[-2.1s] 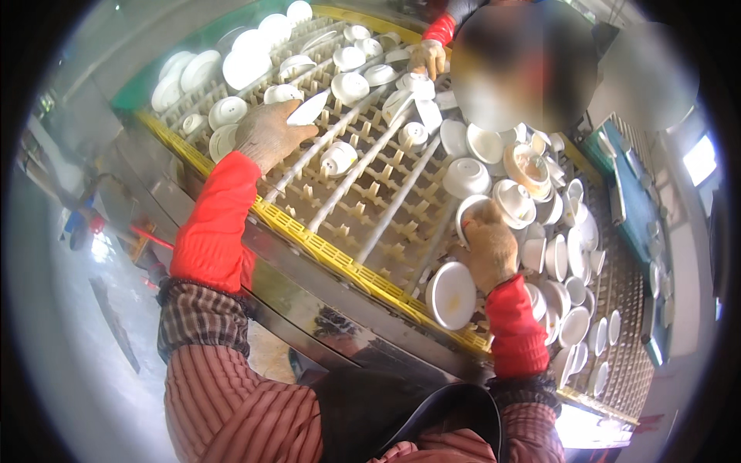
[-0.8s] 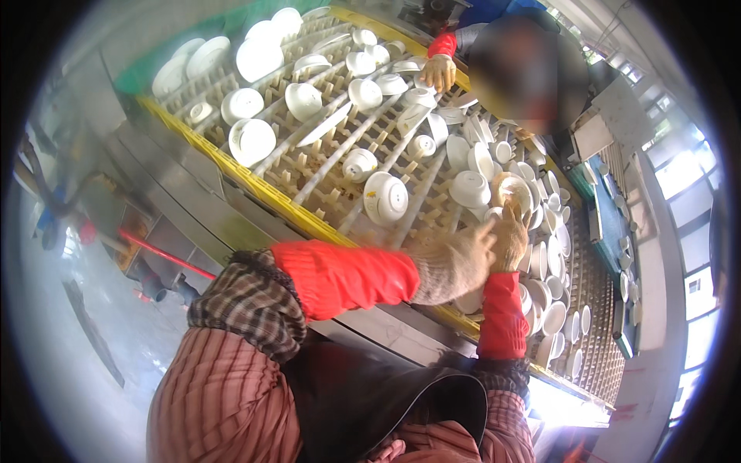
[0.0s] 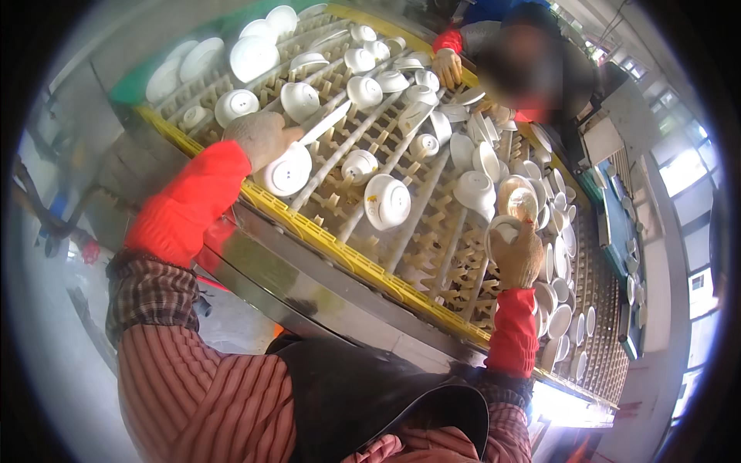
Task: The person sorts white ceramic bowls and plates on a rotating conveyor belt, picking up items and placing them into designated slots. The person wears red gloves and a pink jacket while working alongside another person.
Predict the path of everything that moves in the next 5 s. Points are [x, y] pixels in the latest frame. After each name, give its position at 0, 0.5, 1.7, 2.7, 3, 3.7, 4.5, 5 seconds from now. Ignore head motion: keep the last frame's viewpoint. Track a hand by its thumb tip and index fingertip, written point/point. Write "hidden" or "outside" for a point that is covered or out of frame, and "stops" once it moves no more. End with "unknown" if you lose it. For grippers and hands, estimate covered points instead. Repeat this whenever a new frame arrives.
small white bowl: [502, 235] [447, 176] hidden hidden hidden hidden hidden hidden
brown-stained dish: [519, 201] [519, 201] [519, 201] [524, 210] [535, 213] [602, 312] [616, 323] [616, 323]
white bowl with orange sauce: hidden hidden [483, 250] [483, 270] [483, 270] [483, 270] [483, 270] [490, 271]
white bowl: hidden hidden [398, 94] [477, 174] [454, 221] hidden hidden hidden
white bowl: hidden hidden hidden [478, 161] [478, 161] [478, 161] [501, 265] [526, 329]
large white plate: hidden hidden hidden hidden hidden [518, 243] [552, 233] [526, 225]
left hand: [294, 139]/[289, 135] [329, 131]/[324, 111] [394, 81]/[390, 69] [467, 173]/[476, 164] [441, 231]/[466, 206] [472, 215]/[492, 194] [469, 234]/[476, 227] [479, 290]/[498, 274]
right hand: [496, 230]/[516, 223] [434, 180]/[463, 144] [495, 226]/[494, 209] [501, 231]/[525, 207] [484, 201]/[495, 171] [580, 280]/[587, 278] [556, 223]/[556, 219] [515, 268]/[529, 248]

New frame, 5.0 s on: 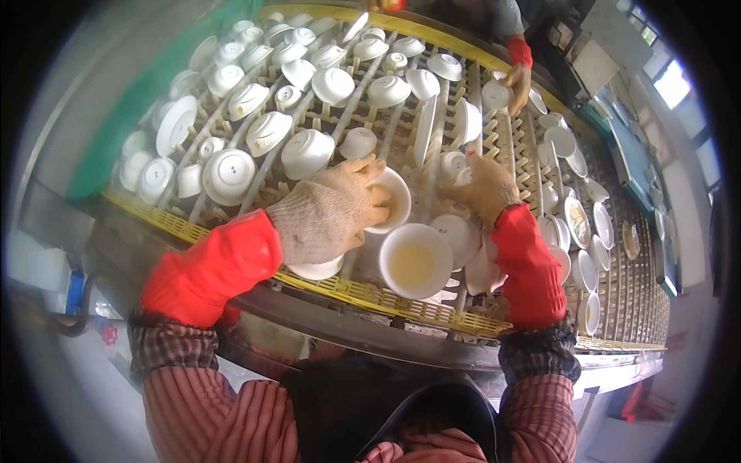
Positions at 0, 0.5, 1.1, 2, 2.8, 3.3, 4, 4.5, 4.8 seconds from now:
white bowl with orange sauce: [386, 200] [301, 167] [267, 198] stops
white bowl with yellow residue: [415, 260] [415, 260] [415, 260] [391, 208] stops
white bowl: [315, 266] [315, 266] [333, 253] hidden [333, 218] stops
white bowl: hidden hidden hidden [521, 302] [521, 302] [521, 302] [523, 261] [521, 252] [519, 247]
white bowl: hidden hidden hidden hidden hidden [608, 265] [608, 265] [589, 251] [591, 254]
left hand: [364, 227]/[388, 201] [298, 151]/[294, 127] [335, 218]/[339, 206] [381, 189]/[372, 181] [460, 286]/[450, 218] [477, 268]/[502, 248] [494, 280]/[505, 242] [562, 251]/[574, 226] [554, 228]/[546, 217]
right hand: [451, 193]/[468, 165] [478, 163]/[477, 151] [428, 196]/[441, 174] [503, 193]/[508, 167] [558, 254]/[558, 227] [528, 321]/[542, 287] [546, 264]/[529, 267] [578, 249]/[602, 230] [584, 251]/[602, 237]

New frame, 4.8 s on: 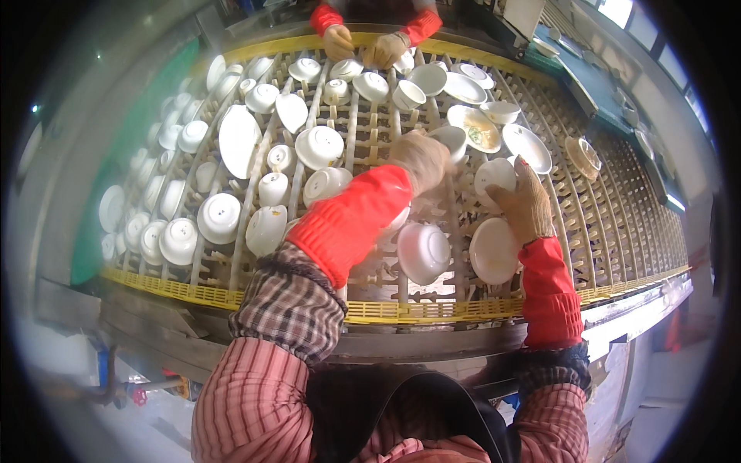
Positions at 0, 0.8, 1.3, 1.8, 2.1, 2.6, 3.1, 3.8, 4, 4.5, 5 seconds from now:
white plate with food scraps: [474, 128] [474, 128] [474, 128] [474, 128] [474, 128] [474, 128] [474, 128] [512, 134] [583, 178] [611, 246] hidden
white bowl: [497, 184] [454, 203] [441, 216] [452, 226] [435, 175] [320, 145] [320, 147] [320, 147] [320, 147] [320, 147] hidden
white bowl: [423, 251] [423, 251] [423, 251] [423, 251] [423, 251] [423, 251] [424, 255] [407, 250] [407, 250] [407, 250] hidden
white bowl: hidden [495, 255] [495, 255] [495, 255] [490, 253] [491, 232] [434, 174] [434, 174] [434, 174] [434, 174] hidden
small white cup: [448, 144] [283, 111] [279, 123] [285, 123] [285, 123] hidden hidden hidden hidden hidden hidden
white bowl with yellow residue: hidden hidden hidden hidden hidden hidden [544, 281] [544, 281] [544, 281] [553, 259] [495, 260]
left hand: [447, 174]/[433, 166] [284, 96]/[278, 89] [275, 120]/[264, 115] [422, 233]/[446, 205] [435, 184]/[447, 140] [320, 139]/[302, 133] [424, 252]/[423, 215] [486, 276]/[476, 248] [505, 287]/[518, 248] [532, 276]/[528, 262] [502, 211]/[476, 191]
right hand: [493, 185]/[518, 158] [446, 189]/[453, 168] [426, 103]/[417, 80] [475, 220]/[476, 190] [489, 266]/[489, 214] [491, 259]/[485, 237] [493, 174]/[493, 163] [518, 150]/[520, 151] [596, 176]/[587, 176] [614, 216]/[618, 210] [597, 223]/[611, 195]

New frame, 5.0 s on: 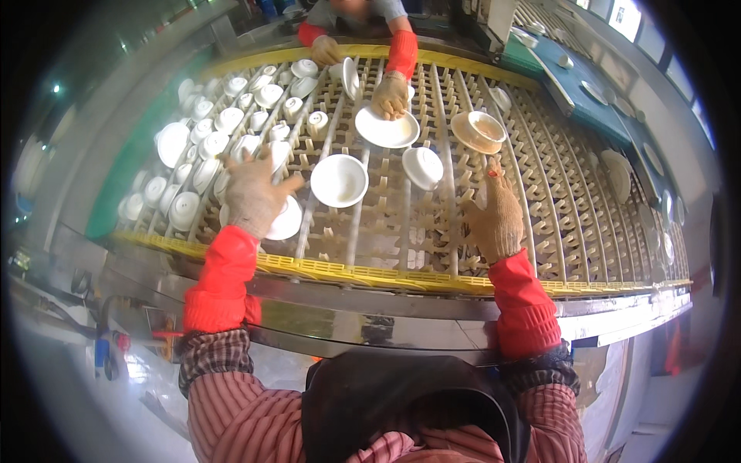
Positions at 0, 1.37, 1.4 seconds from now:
left hand: [305, 179]/[282, 164] [430, 178]/[412, 183] [426, 174]/[410, 179]
right hand: [469, 198]/[492, 164] [470, 229]/[461, 193] [472, 230]/[469, 191]

